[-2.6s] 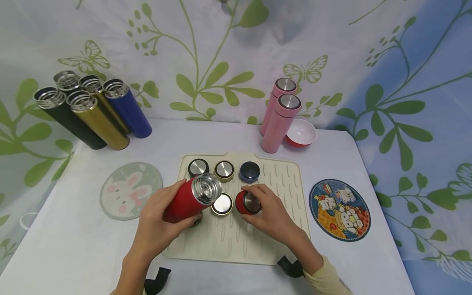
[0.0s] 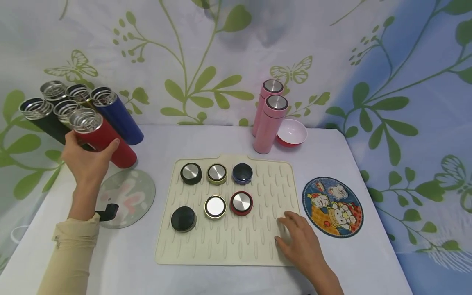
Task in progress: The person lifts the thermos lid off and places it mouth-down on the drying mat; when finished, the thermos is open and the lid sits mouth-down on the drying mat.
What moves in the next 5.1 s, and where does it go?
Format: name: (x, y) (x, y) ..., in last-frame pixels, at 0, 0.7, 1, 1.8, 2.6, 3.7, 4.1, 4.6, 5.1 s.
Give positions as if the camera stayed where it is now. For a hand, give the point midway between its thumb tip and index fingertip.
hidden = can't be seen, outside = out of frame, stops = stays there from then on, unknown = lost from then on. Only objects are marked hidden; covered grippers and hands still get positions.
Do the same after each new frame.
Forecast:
left hand: (101, 131) (107, 125) (105, 124) (106, 132) (157, 151) (237, 145) (255, 140) (270, 126) (273, 124)

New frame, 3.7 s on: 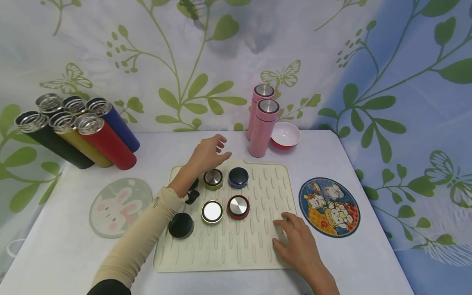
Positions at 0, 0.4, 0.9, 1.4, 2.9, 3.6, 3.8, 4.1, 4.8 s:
pink thermos body: (262, 135) (262, 135) (262, 135) (263, 135) (225, 156) (205, 208) (204, 223) (199, 229) (196, 235)
pink thermos lid: (268, 110) (268, 110) (268, 109) (267, 110) (218, 123) (245, 208) (250, 225) (249, 232) (237, 228)
left hand: (232, 148) (249, 143) (263, 129) (265, 126) (232, 146) (225, 211) (227, 224) (224, 229) (219, 233)
right hand: (276, 233) (277, 233) (277, 233) (278, 233) (277, 233) (268, 215) (254, 220) (242, 229) (230, 231)

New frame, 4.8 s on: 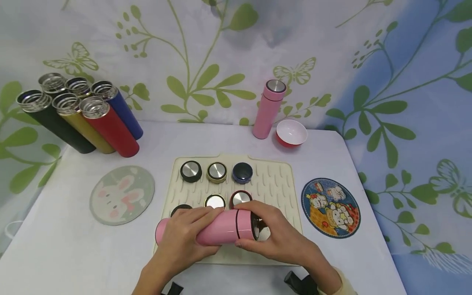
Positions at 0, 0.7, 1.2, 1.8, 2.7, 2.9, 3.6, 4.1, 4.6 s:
pink thermos body: (201, 229) (204, 225) (205, 224) (206, 222) (203, 223) (204, 223) (207, 224) (201, 214) (176, 212)
pink thermos lid: (247, 225) (250, 218) (255, 219) (254, 214) (252, 214) (253, 215) (257, 211) (264, 202) (268, 188)
left hand: (225, 229) (229, 224) (232, 222) (233, 220) (230, 221) (230, 221) (228, 224) (210, 216) (183, 211)
right hand: (238, 227) (242, 216) (245, 220) (248, 213) (246, 211) (247, 217) (257, 222) (262, 204) (268, 189)

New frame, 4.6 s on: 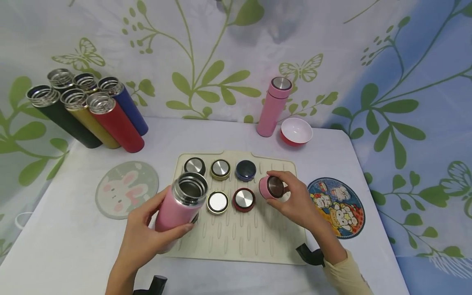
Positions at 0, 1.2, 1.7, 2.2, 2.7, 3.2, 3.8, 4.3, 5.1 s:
pink thermos body: (179, 208) (137, 193) (136, 184) (139, 160) (139, 136) (143, 115) (145, 109) stops
pink thermos lid: (271, 187) (268, 173) stops
left hand: (186, 207) (142, 193) (141, 182) (141, 156) (138, 130) (142, 110) (143, 101) (146, 102) (145, 106)
right hand: (271, 188) (268, 172) (278, 179) (283, 206) (279, 219) stops

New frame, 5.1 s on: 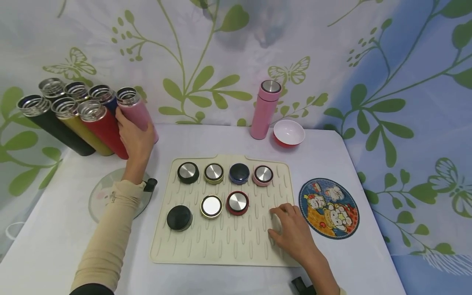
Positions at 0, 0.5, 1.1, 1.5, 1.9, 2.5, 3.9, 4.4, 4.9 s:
pink thermos body: (263, 117) (263, 117) (263, 117) (263, 117) (263, 117) (263, 117) (256, 110) (241, 119) (225, 163)
pink thermos lid: (270, 89) (270, 89) (270, 89) (270, 89) (270, 89) (270, 90) (250, 70) (264, 107) (271, 173)
left hand: (136, 112) (142, 126) (193, 133) (228, 122) (250, 115) (268, 110) (260, 87) (257, 119) (254, 166)
right hand: (273, 222) (273, 222) (274, 222) (274, 223) (273, 222) (274, 223) (274, 223) (277, 213) (279, 183)

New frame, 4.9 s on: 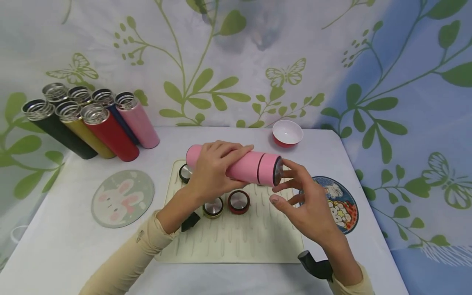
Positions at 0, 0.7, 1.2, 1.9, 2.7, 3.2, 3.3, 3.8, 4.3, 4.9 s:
pink thermos body: (226, 162) (215, 180) (206, 184) (202, 191) (203, 188) stops
pink thermos lid: (271, 170) (260, 187) (252, 193) (244, 196) (249, 195) (251, 193) (251, 194) (250, 196) (253, 194) (256, 193)
left hand: (254, 165) (244, 187) (236, 190) (229, 193) (234, 191) (234, 191) (234, 191) (233, 194) (235, 194) (230, 190)
right hand: (278, 180) (257, 187) (247, 191) (239, 200) (246, 195) (251, 187) (250, 190) (247, 196) (246, 192) (250, 199)

